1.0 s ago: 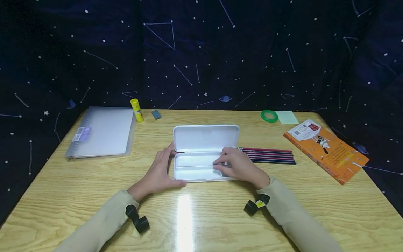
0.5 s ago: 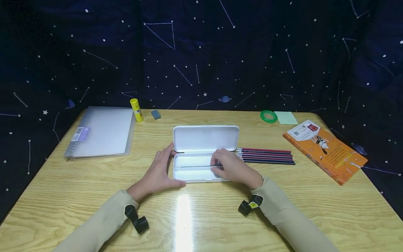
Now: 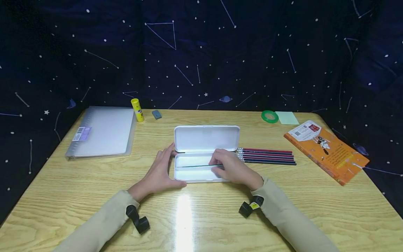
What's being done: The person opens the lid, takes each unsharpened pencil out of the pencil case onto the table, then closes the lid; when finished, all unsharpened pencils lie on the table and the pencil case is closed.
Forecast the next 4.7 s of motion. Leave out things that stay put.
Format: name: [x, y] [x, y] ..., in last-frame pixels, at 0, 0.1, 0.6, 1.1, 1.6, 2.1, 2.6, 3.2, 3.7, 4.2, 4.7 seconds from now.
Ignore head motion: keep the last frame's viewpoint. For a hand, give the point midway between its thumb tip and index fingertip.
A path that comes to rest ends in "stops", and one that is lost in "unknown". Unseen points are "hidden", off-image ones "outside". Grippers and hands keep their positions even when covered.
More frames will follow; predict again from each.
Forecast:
white plastic pencil case with hinged lid: [207, 154] [207, 154] [207, 154] [207, 154] [207, 154] [207, 154] [207, 154] [207, 154] [208, 161] [208, 165] [208, 166]
green unsharpened pencil: [203, 166] [204, 166] [207, 164] [246, 160] [268, 166] stops
right hand: [215, 167] [215, 167] [219, 165] [255, 161] [275, 167] [276, 167] [263, 156] [245, 136] [245, 147] [241, 164] [240, 165]

